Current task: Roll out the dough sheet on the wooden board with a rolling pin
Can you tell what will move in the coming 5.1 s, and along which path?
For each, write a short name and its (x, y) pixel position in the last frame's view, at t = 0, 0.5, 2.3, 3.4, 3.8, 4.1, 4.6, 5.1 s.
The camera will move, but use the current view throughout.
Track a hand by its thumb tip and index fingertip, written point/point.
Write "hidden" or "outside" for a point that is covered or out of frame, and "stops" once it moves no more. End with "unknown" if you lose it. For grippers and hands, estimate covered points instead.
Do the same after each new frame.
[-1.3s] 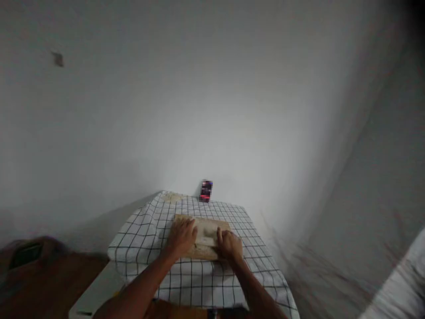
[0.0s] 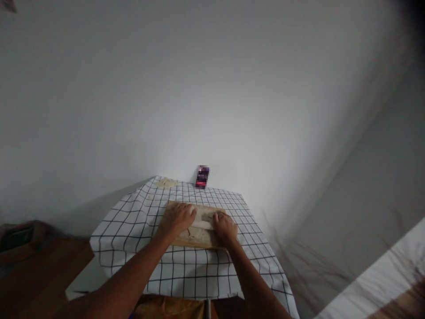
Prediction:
pale wooden rolling pin: (204, 225) (203, 232) (203, 221) (200, 223) (194, 225) stops
left hand: (196, 212)/(194, 211) (192, 225)/(195, 217) (193, 208)/(191, 208) (191, 211)/(195, 207) (184, 205)/(184, 207) (184, 203)/(183, 204) (182, 205)/(182, 204) (182, 206)/(182, 204)
right hand: (217, 213)/(214, 219) (217, 227)/(213, 227) (212, 206)/(211, 211) (209, 225)/(214, 227) (210, 219)/(209, 217) (210, 217)/(208, 221) (210, 220)/(207, 220) (210, 221)/(209, 216)

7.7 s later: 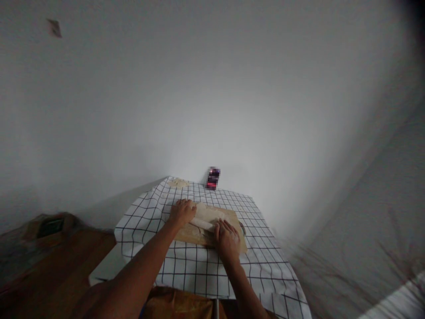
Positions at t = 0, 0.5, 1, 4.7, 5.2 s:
pale wooden rolling pin: (203, 224) (204, 222) (202, 224) (202, 214) (205, 221)
right hand: (217, 226)/(214, 222) (220, 218)/(217, 218) (218, 223)/(214, 221) (214, 204)/(212, 209) (218, 214)/(216, 216)

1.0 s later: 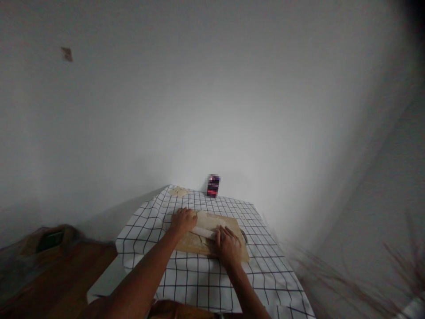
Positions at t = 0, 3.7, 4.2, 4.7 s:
pale wooden rolling pin: (204, 232) (203, 223) (207, 229) (207, 227)
left hand: (194, 217)/(193, 215) (199, 205)/(196, 209) (199, 215)/(198, 215) unknown
right hand: (219, 231)/(216, 229) (215, 212)/(213, 217) (219, 222)/(218, 224) (221, 223)/(218, 224)

